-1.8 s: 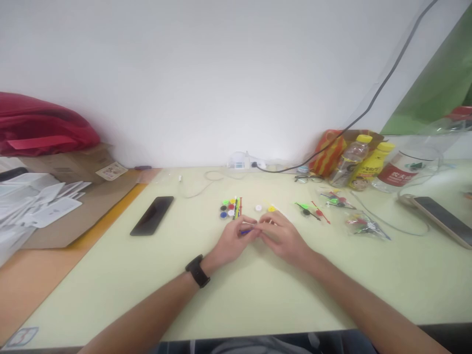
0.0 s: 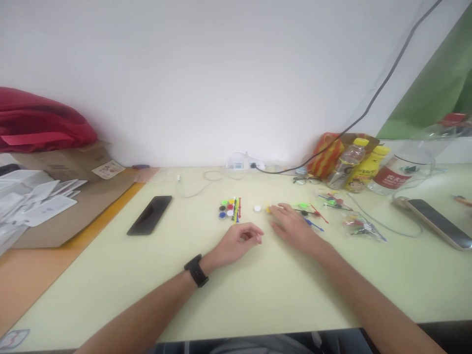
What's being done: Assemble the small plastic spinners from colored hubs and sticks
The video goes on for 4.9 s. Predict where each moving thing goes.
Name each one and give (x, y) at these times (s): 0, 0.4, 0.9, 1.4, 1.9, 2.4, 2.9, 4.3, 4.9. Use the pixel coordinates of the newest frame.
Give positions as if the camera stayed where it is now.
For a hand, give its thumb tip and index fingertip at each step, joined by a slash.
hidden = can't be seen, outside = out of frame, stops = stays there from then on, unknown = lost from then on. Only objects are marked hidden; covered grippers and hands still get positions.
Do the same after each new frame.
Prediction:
yellow hub: (270, 209) (263, 226) (259, 235) (251, 225) (249, 224) (249, 222) (255, 226) stops
yellow arrow stick: (275, 225) (273, 232) (269, 242) (273, 244) (274, 239) (267, 219) (251, 226) (260, 231) (259, 228)
left hand: (263, 238)/(264, 238) (262, 238)/(263, 227) (259, 238)/(261, 236) (257, 229)/(253, 224) (255, 226)/(253, 219) (256, 224)/(255, 220) (262, 232)/(263, 225) (256, 226)/(257, 221) (257, 227)/(257, 222)
right hand: (275, 224)/(268, 211) (272, 226)/(266, 221) (270, 231)/(266, 237) (271, 231)/(267, 236) (281, 242)/(280, 244) (279, 217)/(276, 221) (262, 233)/(262, 229) (272, 219)/(266, 203) (267, 226)/(272, 229)

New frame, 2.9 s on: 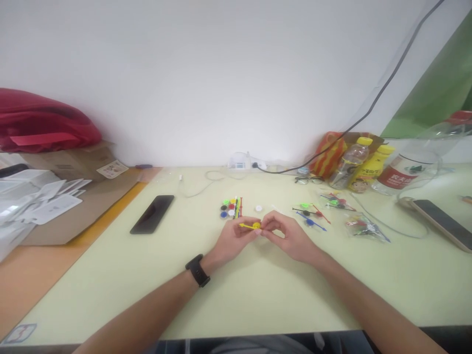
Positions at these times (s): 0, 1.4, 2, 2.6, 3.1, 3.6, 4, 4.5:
yellow arrow stick: (251, 226) (260, 231) (260, 228) (260, 233) (260, 227) (261, 228) (258, 224) (258, 223)
left hand: (263, 232)/(263, 225) (257, 226)/(258, 222) (258, 227)/(258, 222) (258, 228)/(258, 223) (258, 227)/(257, 223) (260, 229)/(259, 225) (257, 226)/(256, 222) (256, 225)/(255, 221)
right hand: (263, 233)/(263, 229) (273, 219)/(267, 203) (267, 226)/(273, 229) (271, 222)/(271, 201) (272, 221)/(284, 239) (264, 231)/(264, 230) (271, 217)/(275, 198) (271, 213)/(272, 227)

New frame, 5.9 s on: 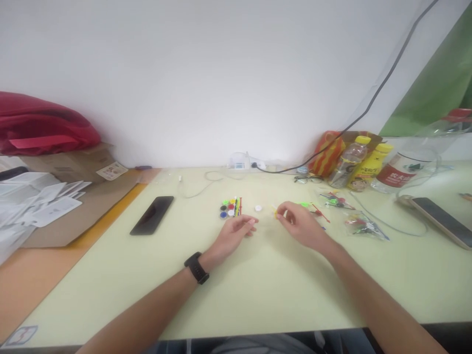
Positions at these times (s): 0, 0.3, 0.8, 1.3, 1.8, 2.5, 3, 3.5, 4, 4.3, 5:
yellow hub: (280, 214) (303, 218) (302, 219) hidden hidden (302, 219) stops
yellow arrow stick: (278, 215) (301, 218) (300, 219) hidden hidden (304, 222) stops
white hub: (258, 207) (258, 207) (258, 207) (258, 207) (258, 207) (259, 207) (256, 222) (253, 222) (250, 225) (254, 226) (254, 226)
white arrow stick: hidden (280, 212) (280, 212) (280, 210) (268, 217) (262, 215) (258, 214) (264, 214) (257, 220) (251, 227) (250, 229)
left hand: (257, 222)/(260, 224) (258, 223)/(260, 228) (259, 227)/(259, 231) (262, 232)/(262, 232) (261, 232)/(261, 226) (259, 230)/(258, 221) (259, 226)/(259, 222) (257, 224)/(256, 220) (259, 227)/(257, 224) stops
right hand: (281, 218)/(280, 220) (307, 221)/(308, 224) (304, 221)/(306, 225) (289, 216)/(285, 215) (277, 226)/(276, 229) (267, 221)/(258, 211) (261, 227)/(257, 224) (267, 219)/(263, 216) (266, 222)/(258, 215) (262, 227)/(256, 227) (264, 228)/(263, 230)

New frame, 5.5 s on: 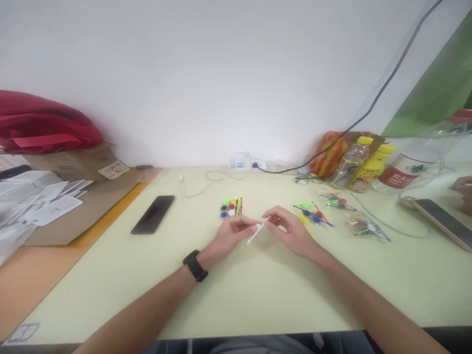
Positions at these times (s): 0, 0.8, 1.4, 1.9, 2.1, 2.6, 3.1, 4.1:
white hub: (258, 227) (255, 223) (259, 224) (258, 224) (258, 223) (259, 226) (259, 223) (271, 218)
white arrow stick: (257, 232) (258, 231) (259, 231) (260, 232) (260, 229) (260, 232) (261, 230) (269, 221)
left hand: (258, 229)/(261, 227) (253, 223)/(254, 219) (258, 229)/(259, 222) (257, 225)/(258, 220) (256, 225)/(257, 220) (258, 227)/(259, 223) (257, 225)/(258, 221) (263, 232)/(261, 225)
right hand: (267, 223)/(264, 221) (269, 221)/(270, 232) (263, 225)/(266, 226) (270, 221)/(267, 220) (273, 218)/(286, 241) (263, 227)/(265, 226) (271, 220)/(274, 230) (272, 221)/(268, 213)

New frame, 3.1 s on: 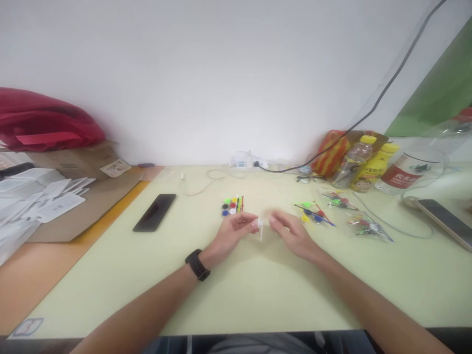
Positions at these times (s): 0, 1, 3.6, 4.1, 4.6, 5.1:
blue spinner: (319, 218) (319, 218) (319, 218) (300, 228) (283, 237) (266, 246)
yellow hub: (305, 218) (305, 218) (305, 218) (305, 218) (286, 232) hidden
yellow arrow stick: (307, 221) (307, 221) (307, 221) (307, 221) (288, 235) hidden
white hub: (260, 222) (272, 217) (319, 231) (319, 231) hidden hidden
white arrow stick: (262, 229) (270, 220) (322, 233) (322, 233) hidden hidden
green spinner: (308, 205) (308, 205) (308, 205) (308, 205) (280, 224) (255, 240)
black spinner: (308, 211) (308, 211) (308, 211) (308, 211) (286, 227) (261, 244)
red spinner: (322, 213) (322, 213) (322, 213) (322, 213) (294, 226) (266, 238)
left hand: (258, 224)/(259, 220) (265, 231)/(262, 224) (266, 236)/(265, 237) (266, 236)/(265, 237) (264, 232)/(264, 227) (273, 256)/(272, 222)
right hand: (273, 219)/(275, 229) (273, 220)/(269, 212) unknown

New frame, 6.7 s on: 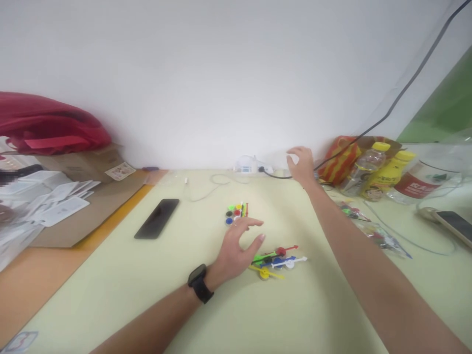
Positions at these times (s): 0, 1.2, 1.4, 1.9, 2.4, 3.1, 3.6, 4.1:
clear plastic bag: (283, 163) (255, 177) (257, 180) (262, 184) (260, 194) (255, 189) (261, 182) (262, 188)
left hand: (262, 237)/(263, 226) (247, 198)/(245, 202) (245, 201)/(242, 207) (246, 214)/(242, 214) (243, 207)/(239, 209) (244, 186)/(242, 191) (267, 210)/(270, 168) (255, 207)/(270, 175)
right hand: (289, 158)/(286, 156) (271, 195)/(275, 201) (272, 203)/(277, 207) (277, 177)/(274, 179) (274, 179)/(276, 186) (294, 193)/(265, 189) (278, 165)/(256, 180) (273, 163)/(253, 192)

